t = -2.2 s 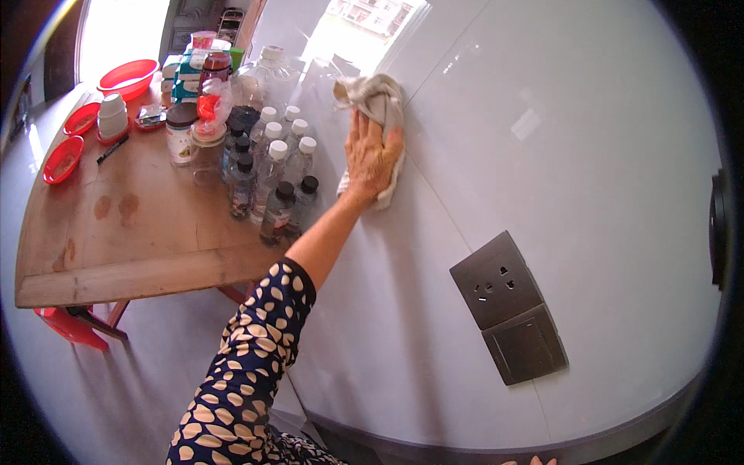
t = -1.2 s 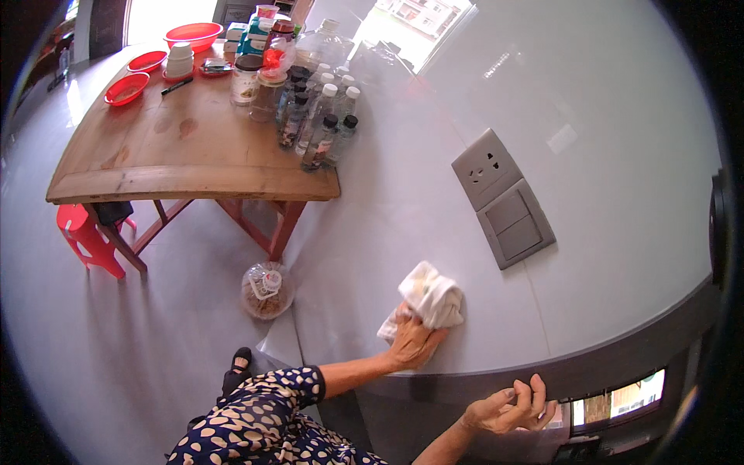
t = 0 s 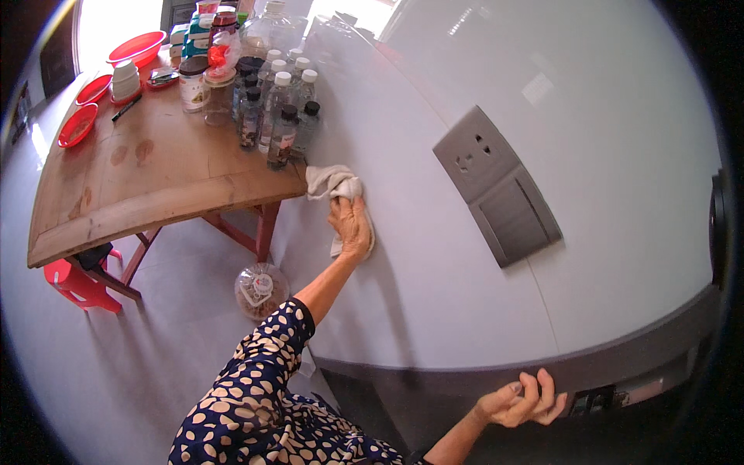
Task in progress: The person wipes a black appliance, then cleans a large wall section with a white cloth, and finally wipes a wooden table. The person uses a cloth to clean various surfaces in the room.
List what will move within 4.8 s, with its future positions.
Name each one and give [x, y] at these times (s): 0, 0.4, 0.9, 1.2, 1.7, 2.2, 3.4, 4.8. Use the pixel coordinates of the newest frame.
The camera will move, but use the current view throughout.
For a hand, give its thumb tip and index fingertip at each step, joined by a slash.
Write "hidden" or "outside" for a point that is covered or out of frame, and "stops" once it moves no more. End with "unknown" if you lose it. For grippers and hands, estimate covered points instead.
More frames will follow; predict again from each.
white cloth: [342, 200] [448, 322] [406, 198] [332, 173] [342, 277] [380, 292] [349, 283] [309, 239]
left hand: [362, 200]/[351, 189] [469, 344]/[472, 314] [431, 211]/[408, 186] [345, 165]/[326, 166] [356, 271]/[341, 269] [406, 312]/[387, 292] [364, 288]/[353, 278] [320, 242]/[312, 234]
right hand: [523, 386]/[526, 378] [523, 394]/[524, 385] [528, 398]/[531, 389] [536, 397]/[534, 388] [525, 392]/[529, 380] [524, 401]/[526, 386] [526, 401]/[531, 389] [528, 390]/[531, 383]

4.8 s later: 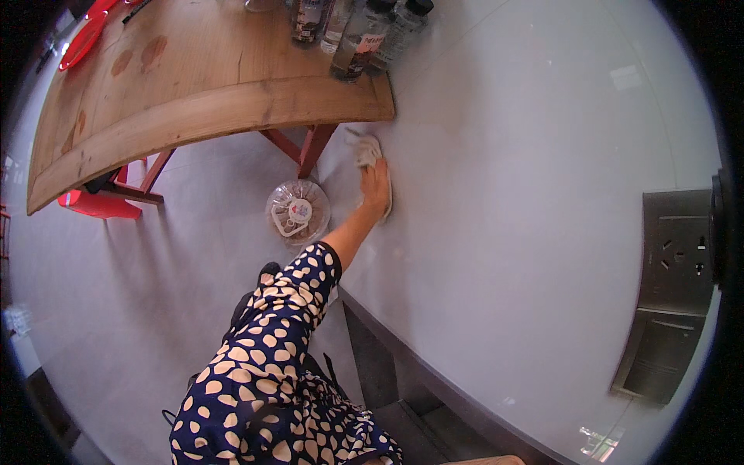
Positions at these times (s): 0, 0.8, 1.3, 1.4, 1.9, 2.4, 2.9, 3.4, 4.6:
white cloth: [371, 165] [401, 308] [483, 379] [512, 394] [544, 287] [555, 21] [597, 33] outside [495, 37]
left hand: [383, 171]/[375, 158] [410, 308]/[405, 301] [467, 376]/[480, 368] [459, 353]/[471, 344] [283, 105]/[286, 88] [282, 114]/[281, 76] [282, 136]/[288, 84] [279, 139]/[286, 84] [275, 137]/[283, 82]
right hand: outside/[555, 464] outside [482, 390]/[506, 393] [507, 406]/[524, 412] [540, 285]/[552, 284] [544, 28]/[545, 2] [595, 42]/[612, 15] outside [473, 48]/[482, 25]

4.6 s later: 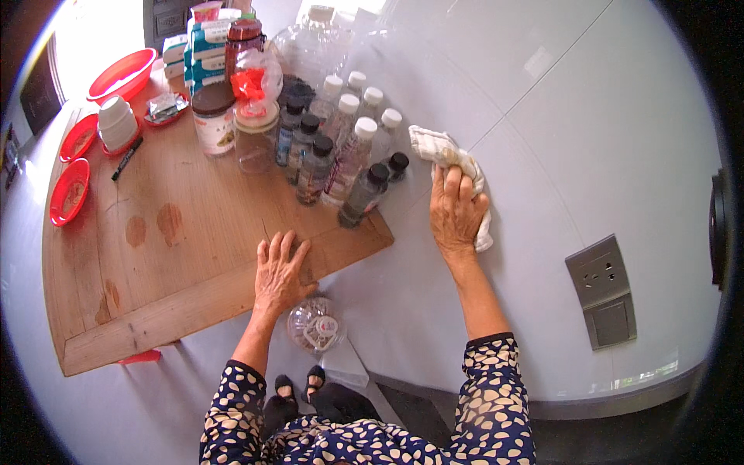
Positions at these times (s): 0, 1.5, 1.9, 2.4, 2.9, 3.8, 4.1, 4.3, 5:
white cloth: [456, 172] [308, 237] [265, 260] [259, 221] [232, 261] [193, 185] [187, 183] [180, 217] [148, 232]
left hand: [313, 285]/[307, 242] [200, 289]/[182, 269] [189, 287]/[157, 272] [191, 292]/[157, 275] [193, 291]/[159, 274] [172, 305]/[151, 281] [171, 305]/[151, 282] [166, 302]/[149, 279] [163, 301]/[150, 281]
right hand: [442, 185]/[446, 166] [313, 247]/[305, 225] [274, 276]/[264, 252] [250, 203]/[247, 183] [233, 272]/[221, 248] [181, 177]/[179, 157] [177, 180]/[172, 163] [174, 218]/[160, 201] [142, 233]/[128, 219]

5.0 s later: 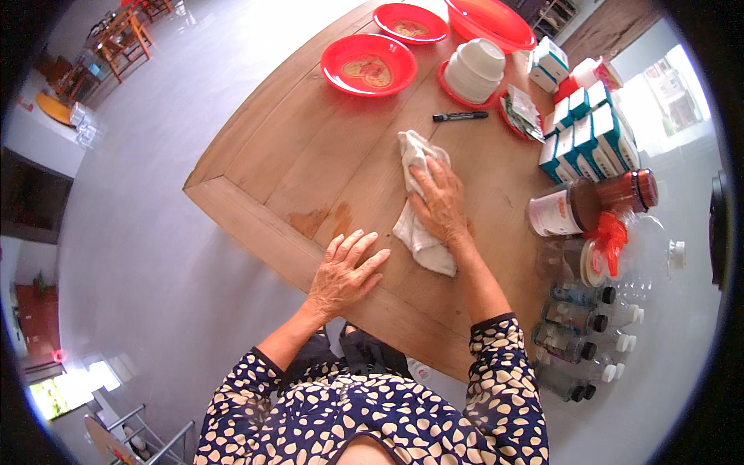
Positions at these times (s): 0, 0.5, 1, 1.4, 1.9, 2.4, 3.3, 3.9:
white cloth: [423, 205] [374, 222] [365, 276] [298, 237] [218, 188] [240, 180] [284, 126] [275, 145]
left hand: [377, 275]/[386, 253] [350, 252]/[348, 230] [343, 249]/[338, 231] [276, 224]/[264, 203] [219, 195]/[201, 180] [214, 208]/[204, 186] [202, 192]/[215, 185] [166, 150]/[176, 148]
right hand: [416, 196]/[416, 169] [370, 219]/[358, 196] [352, 278]/[339, 261] [296, 242]/[274, 227] [215, 187]/[200, 171] [241, 183]/[227, 164] [278, 125]/[293, 100] [267, 143]/[291, 120]

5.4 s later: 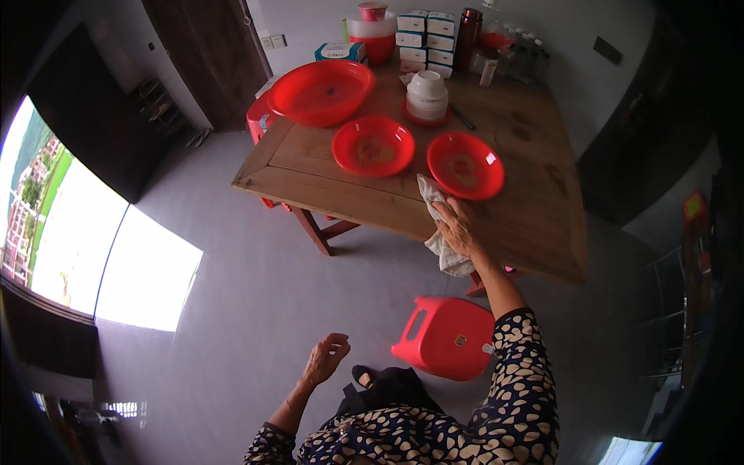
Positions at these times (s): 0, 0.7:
white cloth: [444, 226] [467, 216]
left hand: [348, 347]/[347, 338] [369, 183]/[362, 178]
right hand: [440, 223]/[436, 205] [467, 215]/[462, 197]

